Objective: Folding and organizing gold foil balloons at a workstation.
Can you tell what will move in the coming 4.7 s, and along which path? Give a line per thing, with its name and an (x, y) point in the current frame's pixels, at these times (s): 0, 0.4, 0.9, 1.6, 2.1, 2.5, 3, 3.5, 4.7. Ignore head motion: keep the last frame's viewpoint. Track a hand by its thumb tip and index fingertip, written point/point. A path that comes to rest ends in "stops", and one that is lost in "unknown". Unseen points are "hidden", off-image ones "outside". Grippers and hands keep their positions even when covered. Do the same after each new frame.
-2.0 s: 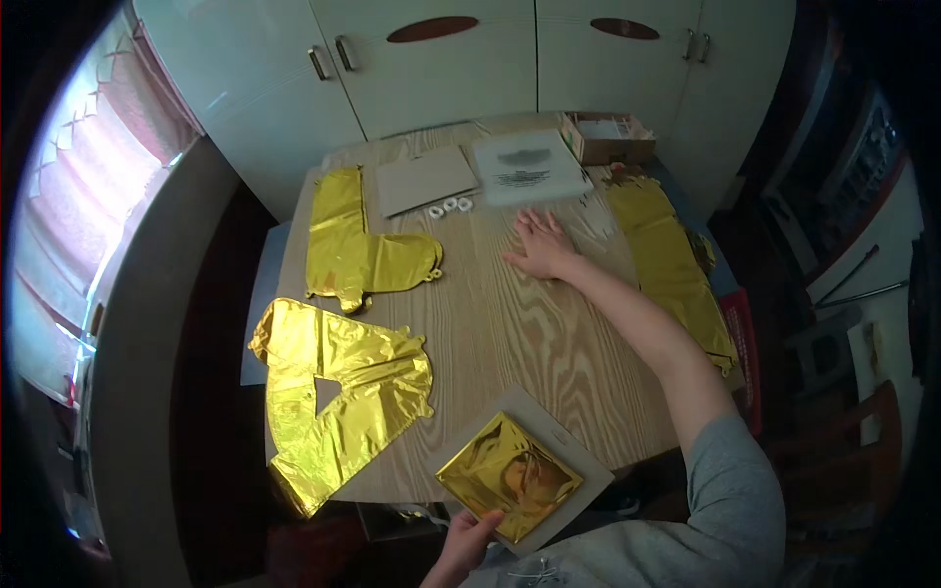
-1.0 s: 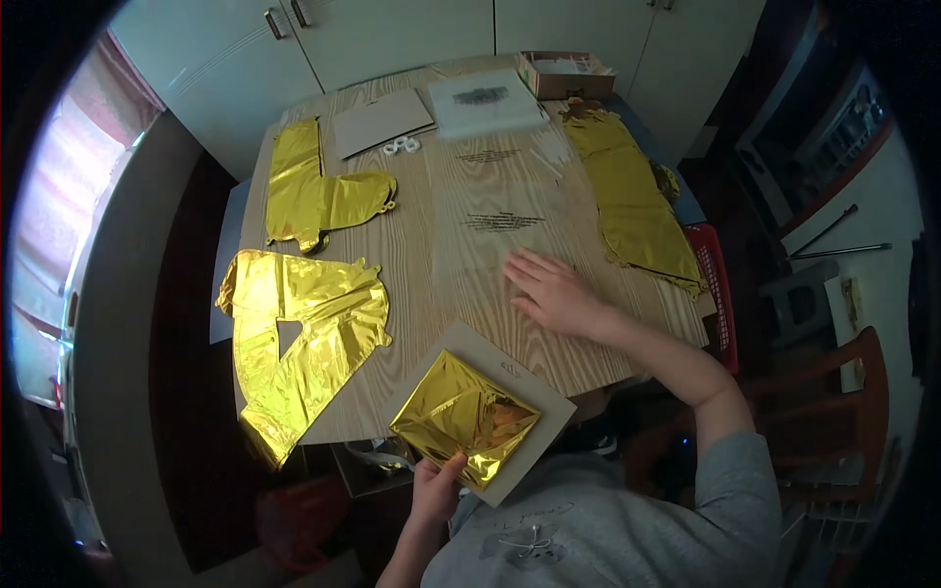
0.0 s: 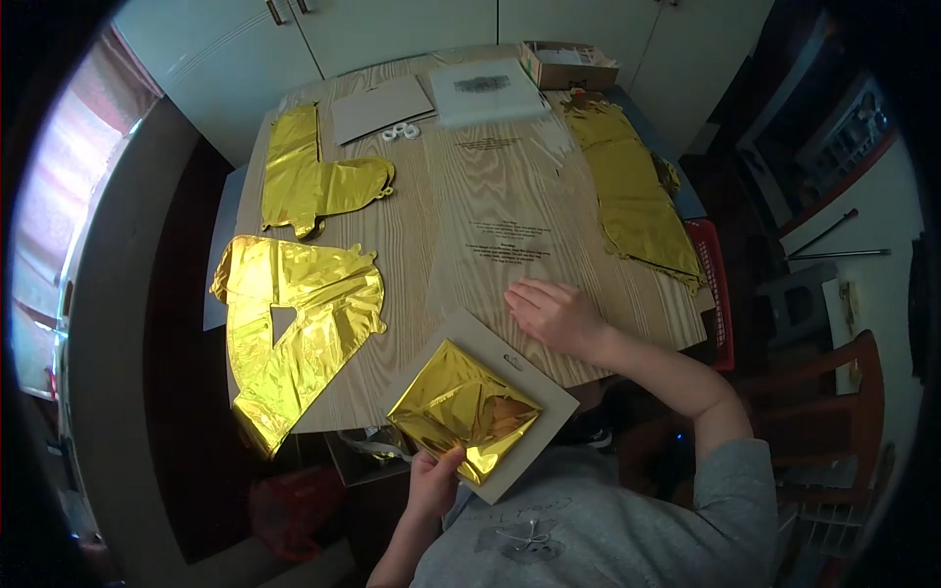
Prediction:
folded gold foil balloon on cardboard backing: (470, 409) (481, 415) (464, 393) (466, 389) (470, 389) (473, 389) (469, 391) (473, 391) (466, 395)
clear plastic bag with warning text: (497, 268) (503, 268) (504, 275) (502, 292) (503, 293) (505, 293) (500, 293) (507, 291) (506, 305)
left hand: (457, 450)/(459, 438) (466, 455)/(470, 442) (454, 437)/(457, 425) (471, 427)/(475, 418) (474, 429)/(477, 416) (477, 428)/(479, 414) (476, 427)/(480, 414) (479, 427)/(483, 417) (438, 426)/(455, 411)
right hand: (518, 314)/(513, 294) (518, 308)/(517, 301) (516, 324)/(520, 319) (511, 350)/(509, 344) (486, 341)/(491, 334) (477, 337)/(480, 331) (468, 339)/(468, 337) (452, 331)/(457, 330) (498, 348)/(488, 334)

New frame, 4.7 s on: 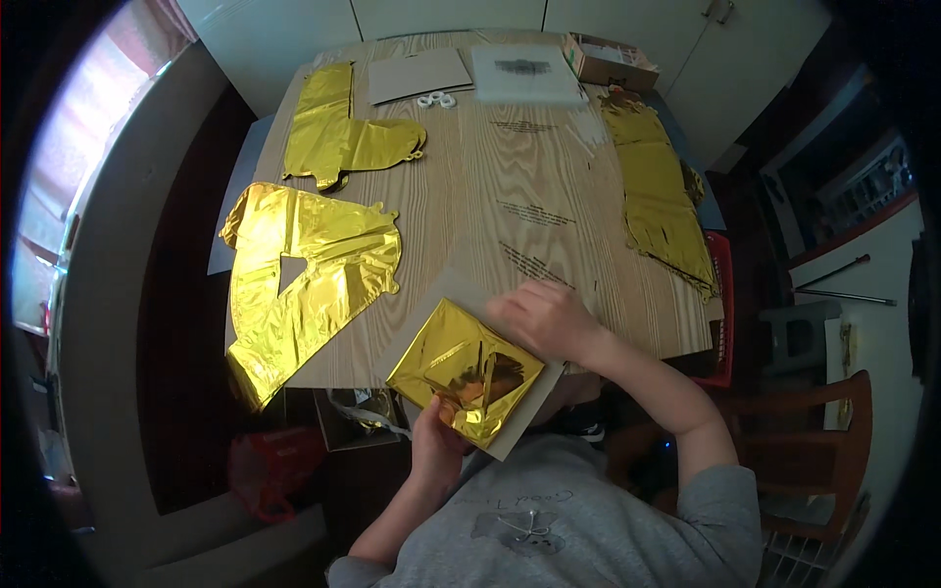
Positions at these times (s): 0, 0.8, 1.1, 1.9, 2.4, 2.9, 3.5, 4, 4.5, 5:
folded gold foil balloon on cardboard backing: (469, 369) (474, 371) (471, 372) (462, 364) (469, 357) (469, 353) (473, 345) (484, 335) (486, 324) (482, 311)
clear plastic bag with warning text: (522, 282) (521, 276) (516, 275) (481, 284) (479, 308) (469, 325) (473, 338) (484, 330) (484, 323) (481, 310)
left hand: (437, 396)/(455, 383) (441, 394)/(453, 391) (444, 395)/(457, 394) (442, 392)/(460, 383) (443, 390)/(463, 382) (462, 417)/(473, 414) (470, 411)/(472, 409) (455, 401)/(472, 401) (464, 396)/(483, 397) (469, 393)/(477, 376)
right hand: (508, 324)/(500, 309) (492, 308)/(498, 307) (487, 325)/(491, 324) (493, 348)/(494, 344) (484, 382)/(487, 380) (488, 393)/(486, 384) (488, 406)/(491, 395) (489, 404)/(479, 381) (489, 398)/(483, 367) (508, 375)/(508, 347)

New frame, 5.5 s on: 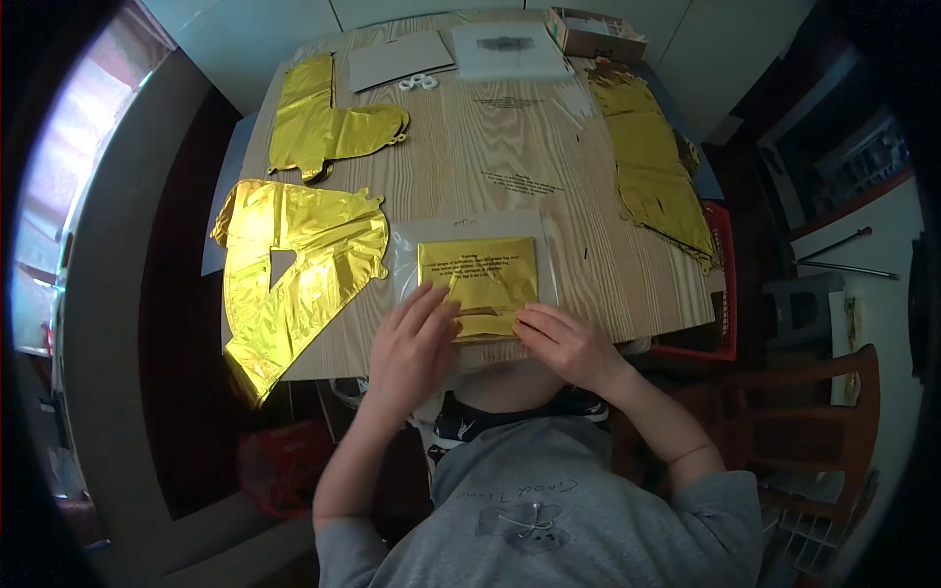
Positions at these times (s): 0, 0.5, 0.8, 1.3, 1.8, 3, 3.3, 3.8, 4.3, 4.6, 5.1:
thin white plastic straw: hidden hidden hidden hidden hidden hidden hidden hidden (590, 136) (611, 137) (535, 346)
left hand: (449, 334)/(454, 301) (495, 311)/(488, 250) (497, 314)/(474, 241) (478, 287)/(454, 233) (463, 291)/(447, 238) (452, 353)/(429, 242) (439, 359)/(429, 243) (436, 361)/(423, 245) unknown
right hand: (532, 343)/(523, 327) (540, 336)/(530, 319) (541, 328)/(534, 312) (511, 279)/(507, 251) (479, 290)/(474, 241) (504, 337)/(492, 231) (524, 340)/(496, 233) (538, 208)/(542, 188) (595, 153)/(599, 151) (623, 161)/(622, 152) (559, 379)/(553, 367)

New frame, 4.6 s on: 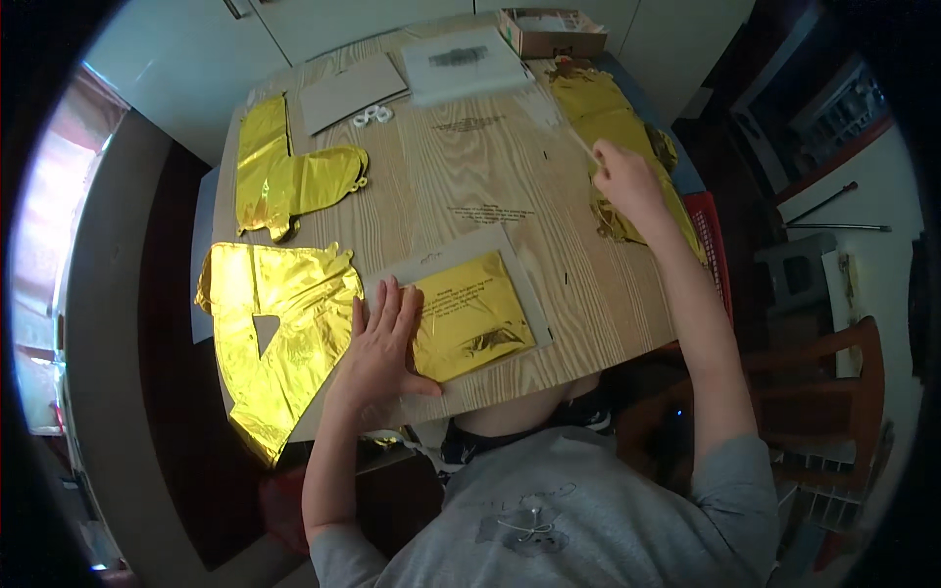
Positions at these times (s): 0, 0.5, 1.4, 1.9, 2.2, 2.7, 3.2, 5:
clear plastic bag with warning text: (490, 220) (490, 220) (490, 220) (491, 217) (477, 184) (445, 146) (445, 146) (471, 109)
clear plastic bag with warning text: (472, 132) (472, 132) (472, 132) (472, 132) (472, 132) (472, 132) (472, 132) (488, 90)
thin white plastic straw: (582, 146) (528, 378) (548, 314) (542, 299) stops
left hand: (438, 397)/(409, 290) (484, 374)/(482, 346) (481, 365)/(484, 344) (481, 364)/(490, 344) (482, 365)/(490, 346) (481, 365)/(488, 346) (412, 187)/(381, 169) (462, 172)/(468, 150)
right hand: (598, 171)/(596, 161) (553, 412)/(546, 403) (554, 358)/(554, 347) (547, 264)/(544, 229) (531, 216)/(528, 186) (509, 159)/(522, 131) (509, 149)/(513, 134) (510, 143)/(531, 118)

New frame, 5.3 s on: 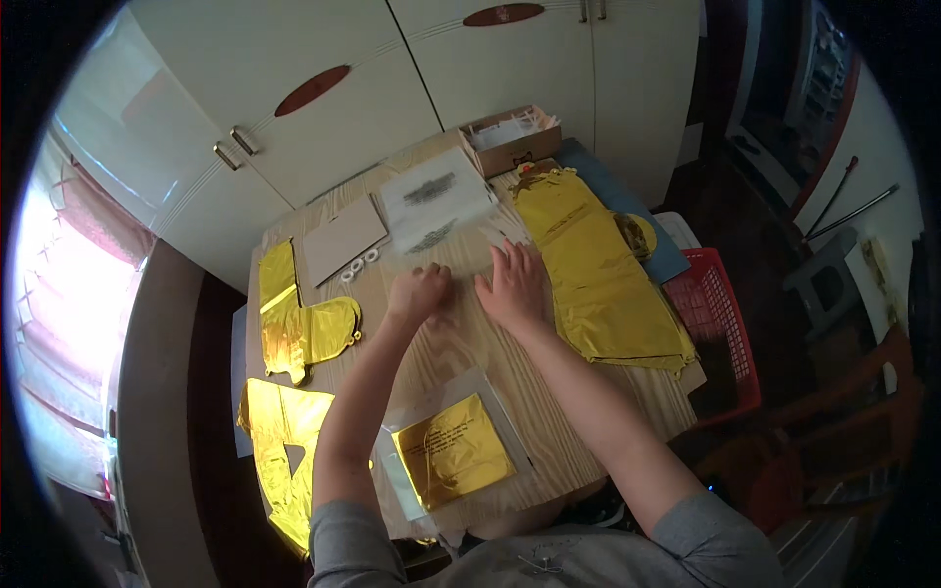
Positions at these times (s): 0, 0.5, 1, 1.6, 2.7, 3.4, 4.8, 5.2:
folded gold foil balloon on cardboard backing: (451, 447) (451, 447) (451, 447) (451, 447) (472, 485) (472, 479) (457, 470) (464, 469)
clear plastic bag with warning text: (450, 444) (450, 444) (450, 444) (450, 444) (470, 484) (470, 477) (456, 470) (463, 468)
clear plastic bag with warning text: (437, 248) (432, 199) hidden hidden hidden hidden hidden hidden
clear plastic bag with warning text: (434, 241) (432, 190) hidden hidden hidden hidden hidden hidden
small white ribbon coil: (370, 256) (370, 256) (369, 257) (375, 383) (490, 555) (497, 553) hidden hidden
left hand: (434, 290)/(436, 282) (419, 228)/(419, 223) (373, 251)/(368, 247) (371, 389)/(368, 382) (484, 566)/(486, 557) (494, 562)/(489, 555) (525, 550)/(479, 502) (529, 532)/(490, 497)
right hand: (481, 277)/(496, 247) (477, 281)/(491, 250) (479, 282)/(492, 250) (448, 339)/(439, 317) (507, 531)/(485, 504) (508, 523)/(485, 500) (492, 507)/(474, 498) (495, 516)/(478, 503)

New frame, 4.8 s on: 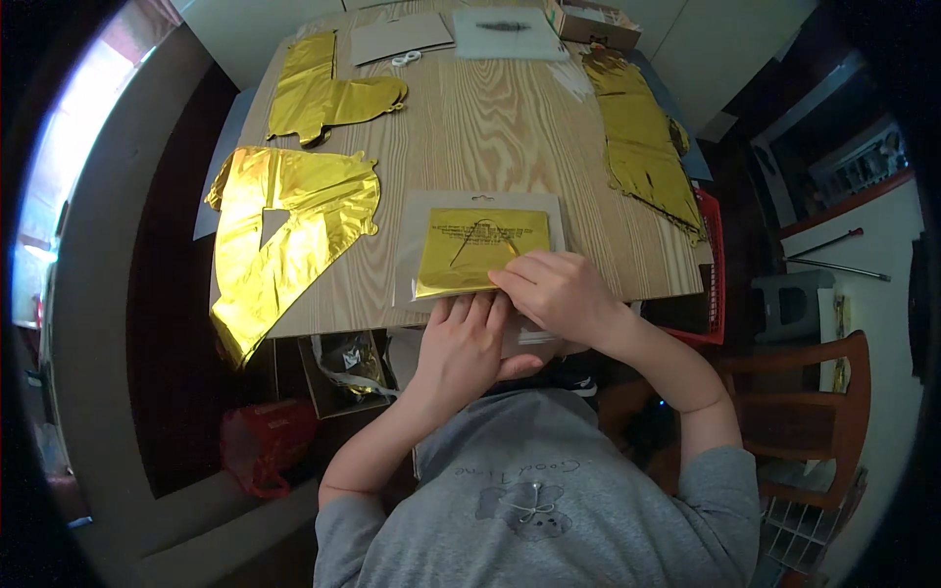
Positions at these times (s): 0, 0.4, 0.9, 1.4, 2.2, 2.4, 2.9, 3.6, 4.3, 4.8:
left hand: (538, 361)/(500, 289) (539, 346)/(499, 300) (504, 372)/(484, 315) (538, 360)/(497, 307) (491, 363)/(488, 325) (469, 292)/(462, 255) (511, 282)/(511, 225) unknown
right hand: (518, 294)/(504, 276) (517, 308)/(504, 285) (516, 303)/(504, 286) (516, 316)/(502, 297) (519, 305)/(509, 284) (522, 299)/(519, 276) (569, 258)/(556, 242) (561, 253)/(550, 252) (515, 281)/(518, 216) (520, 283)/(518, 207)

